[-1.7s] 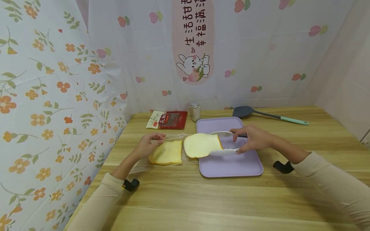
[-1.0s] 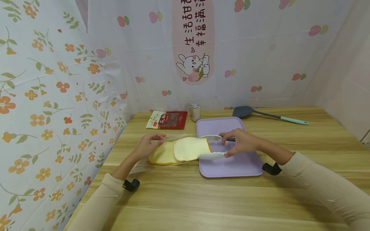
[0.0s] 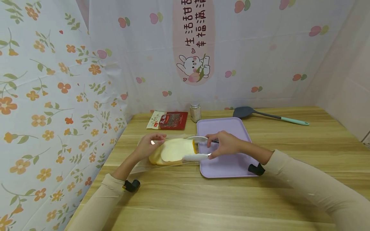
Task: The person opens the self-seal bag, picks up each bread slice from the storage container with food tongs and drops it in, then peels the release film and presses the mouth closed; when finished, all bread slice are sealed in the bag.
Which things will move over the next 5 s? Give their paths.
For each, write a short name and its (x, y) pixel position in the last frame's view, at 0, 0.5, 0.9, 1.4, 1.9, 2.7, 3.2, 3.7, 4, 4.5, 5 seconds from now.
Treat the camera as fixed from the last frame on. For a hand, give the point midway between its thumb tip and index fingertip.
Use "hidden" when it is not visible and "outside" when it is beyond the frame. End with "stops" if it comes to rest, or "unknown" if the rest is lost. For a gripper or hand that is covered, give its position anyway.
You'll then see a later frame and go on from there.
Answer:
white-tipped metal food tongs: (220, 147) (212, 147) (208, 148) (205, 148) (202, 149) (204, 150) (205, 150) (203, 152) (207, 154) (212, 156) (220, 157)
white bread slice: (177, 150) (171, 150) (168, 150) (166, 150) (163, 152) (166, 151) (167, 151) (167, 151) (166, 153) (168, 152) (170, 152)
right hand: (211, 154) (204, 154) (200, 155) (197, 155) (195, 157) (197, 157) (199, 157) (199, 160) (200, 162) (203, 163) (209, 161)

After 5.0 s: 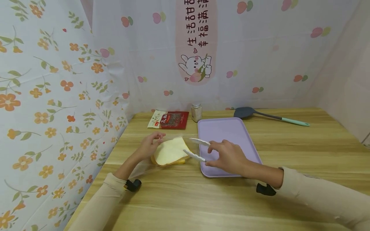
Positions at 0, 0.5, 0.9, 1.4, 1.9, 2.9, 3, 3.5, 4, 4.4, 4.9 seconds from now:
white-tipped metal food tongs: (221, 157) (233, 154) (249, 149) (264, 146) (278, 143) (296, 144) stops
left hand: (165, 141) (165, 139) (164, 141) (166, 142) (166, 142) (167, 142) (167, 142) (168, 142) (171, 139) (175, 136) (180, 132)
right hand: (210, 161) (224, 158) (238, 152) (251, 148) (264, 140) (285, 139) (286, 140) (288, 141) (275, 131) (244, 142) (214, 154)

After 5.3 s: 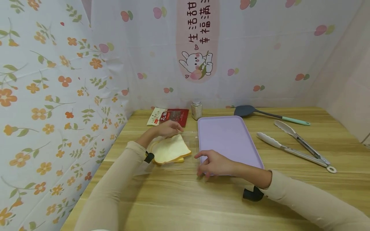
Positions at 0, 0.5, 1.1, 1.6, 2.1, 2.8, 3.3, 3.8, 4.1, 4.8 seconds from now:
left hand: (182, 132) (182, 136) (182, 134) (181, 136) (183, 137) (190, 135) stops
right hand: (199, 164) (193, 169) (187, 172) (184, 176) (187, 180) (203, 148) (197, 136) stops

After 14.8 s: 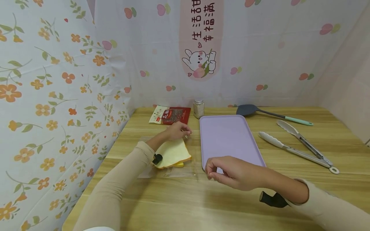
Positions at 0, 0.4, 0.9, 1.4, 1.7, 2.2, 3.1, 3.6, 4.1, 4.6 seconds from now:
thin clear release film strip: (199, 173) (209, 200) (246, 204) (265, 177) (271, 175) (269, 172) stops
right hand: (213, 179) (234, 224) (252, 175) (279, 149) (284, 144) (276, 141) (245, 152) (209, 172) (193, 183) (192, 177)

